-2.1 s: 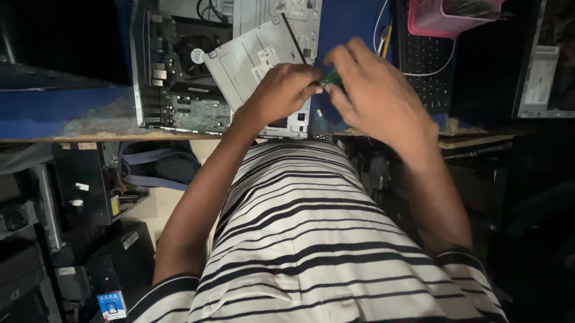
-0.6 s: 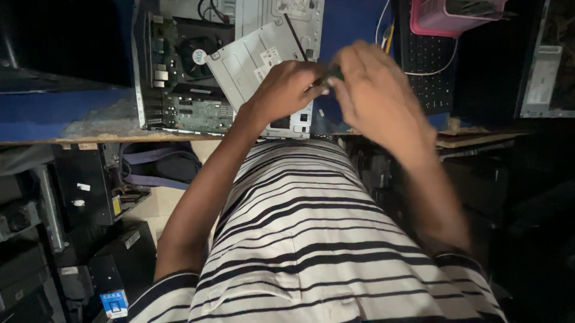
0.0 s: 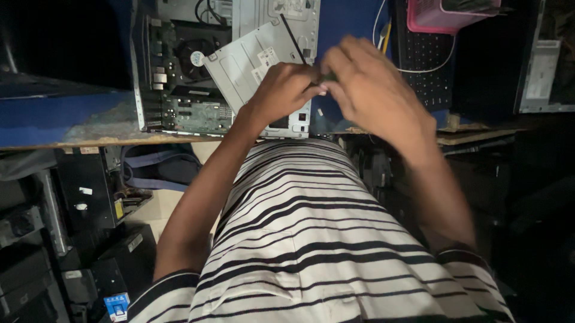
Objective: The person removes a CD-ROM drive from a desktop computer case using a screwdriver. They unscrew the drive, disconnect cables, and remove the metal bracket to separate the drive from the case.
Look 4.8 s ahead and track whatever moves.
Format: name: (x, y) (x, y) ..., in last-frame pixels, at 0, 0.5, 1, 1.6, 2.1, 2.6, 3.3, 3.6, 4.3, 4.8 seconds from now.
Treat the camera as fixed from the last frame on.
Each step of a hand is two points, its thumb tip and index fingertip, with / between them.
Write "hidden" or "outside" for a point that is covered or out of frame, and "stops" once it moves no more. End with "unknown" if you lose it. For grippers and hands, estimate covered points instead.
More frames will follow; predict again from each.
green-handled screwdriver: (329, 77) (325, 79) (330, 77) (329, 81) (336, 85) (337, 88) (409, 102) (429, 136) (431, 183) (380, 60)
left hand: (323, 93)/(312, 85) (325, 97)/(328, 78) (313, 85)/(325, 74) (324, 92)/(319, 72) (307, 98)/(308, 86) (308, 96)/(307, 88) (310, 93)/(305, 88) (332, 89)/(330, 86) (345, 95)/(348, 91) (283, 51)/(269, 22)
right hand: (327, 86)/(332, 67) (323, 86)/(332, 70) (328, 89)/(337, 69) (329, 91)/(339, 65) (327, 92)/(342, 61) (327, 100)/(346, 63) (429, 97)/(446, 96) (448, 137)/(461, 137) (449, 189)/(458, 193) (397, 64)/(411, 57)

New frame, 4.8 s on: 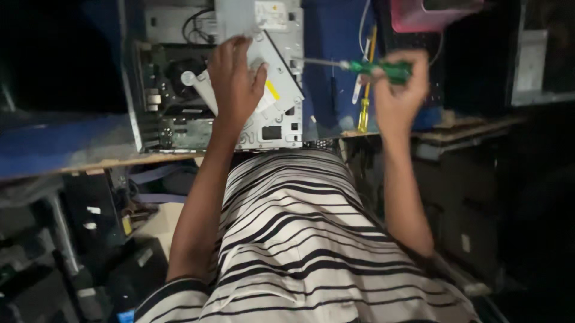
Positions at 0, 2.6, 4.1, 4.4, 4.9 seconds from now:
green-handled screwdriver: (361, 67) hidden outside hidden hidden
left hand: (267, 66)/(249, 41) (264, 3)/outside (261, 6)/outside (260, 9)/outside (258, 4)/outside

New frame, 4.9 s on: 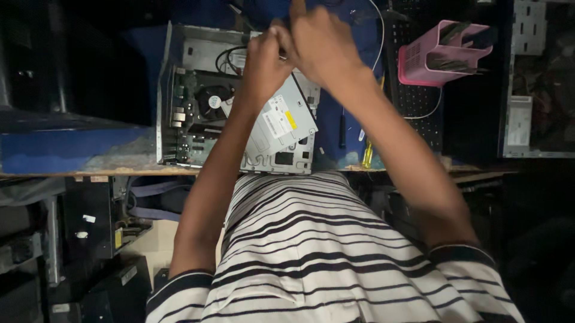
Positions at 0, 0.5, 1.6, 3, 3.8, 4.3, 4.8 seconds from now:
green-handled screwdriver: hidden hidden (300, 50) (442, 194) (336, 122) (260, 95) (258, 94)
left hand: (294, 48)/(288, 39) (295, 52)/(292, 37) (288, 75)/(283, 54) (343, 143)/(361, 127) (244, 130)/(236, 123) (239, 117)/(223, 103) (240, 117)/(224, 102)
right hand: (284, 35)/(300, 12) (288, 36)/(292, 11) (288, 42)/(303, 16) (464, 203)/(464, 208) (346, 127)/(361, 120) (270, 94)/(276, 81) (269, 95)/(274, 82)

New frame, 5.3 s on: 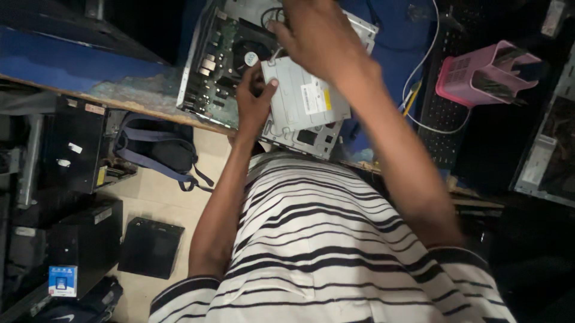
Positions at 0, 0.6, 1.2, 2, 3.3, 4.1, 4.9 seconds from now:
green-handled screwdriver: (281, 45) (278, 31) hidden hidden hidden hidden hidden
left hand: (276, 83)/(263, 63) (276, 82)/(263, 63) (274, 77)/(255, 54) (278, 43)/(266, 21) (277, 50)/(271, 28) (283, 91)/(258, 61) (284, 90)/(257, 58)
right hand: (276, 29)/(289, 8) (280, 36)/(274, 13) (268, 29)/outside (263, 24)/outside (264, 49)/(264, 13) (267, 47)/(273, 12) (262, 47)/(256, 14)

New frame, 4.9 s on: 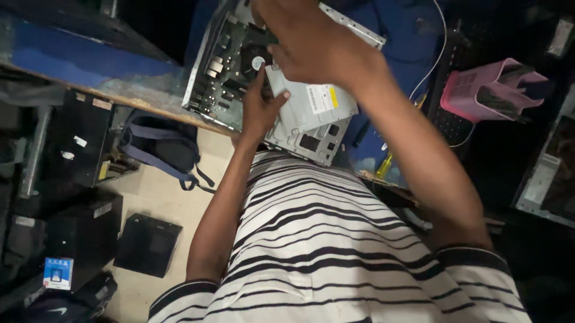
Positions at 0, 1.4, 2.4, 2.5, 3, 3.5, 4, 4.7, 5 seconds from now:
green-handled screwdriver: hidden hidden hidden (302, 40) (473, 125) (453, 208) (445, 246) (342, 147) (342, 147)
left hand: (289, 94)/(264, 61) (288, 94)/(267, 64) (272, 69)/(274, 61) (273, 67)/(274, 62) (272, 67)/(273, 63) (342, 125)/(352, 120) (373, 149)/(384, 142) (281, 115)/(270, 105) (282, 114)/(275, 108)
right hand: (269, 51)/(264, 18) (270, 31)/(290, 6) (297, 55)/(291, 23) (312, 49)/(314, 23) (497, 134)/(517, 130) (474, 225)/(482, 226) (462, 264)/(473, 264) (353, 148)/(370, 146) (354, 149)/(370, 147)

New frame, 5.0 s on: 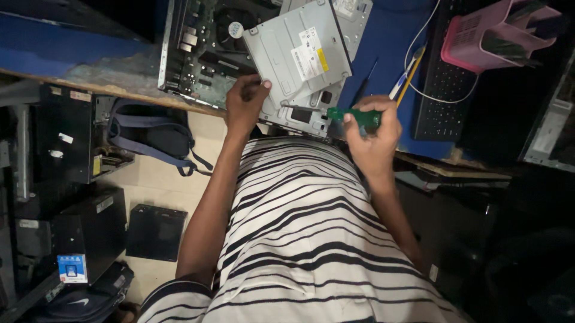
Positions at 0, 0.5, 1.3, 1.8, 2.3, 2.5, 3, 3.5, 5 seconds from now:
green-handled screwdriver: (336, 114) (336, 113) (313, 92) (304, 97) (294, 102) (290, 104) (296, 102) (302, 100) (296, 103)
left hand: (269, 84)/(260, 78) (269, 84)/(262, 79) (270, 83)/(263, 80) (270, 82)/(263, 78) (288, 116)/(294, 94) (290, 112)/(287, 92) (299, 109)/(291, 86) (300, 117)/(295, 98) (297, 113)/(294, 90)
right hand: (349, 114)/(366, 110) (349, 114)/(367, 109) (301, 101)/(318, 85) (291, 108)/(292, 91) (285, 113)/(285, 94) (282, 118)/(299, 93) (286, 110)/(303, 85) stops

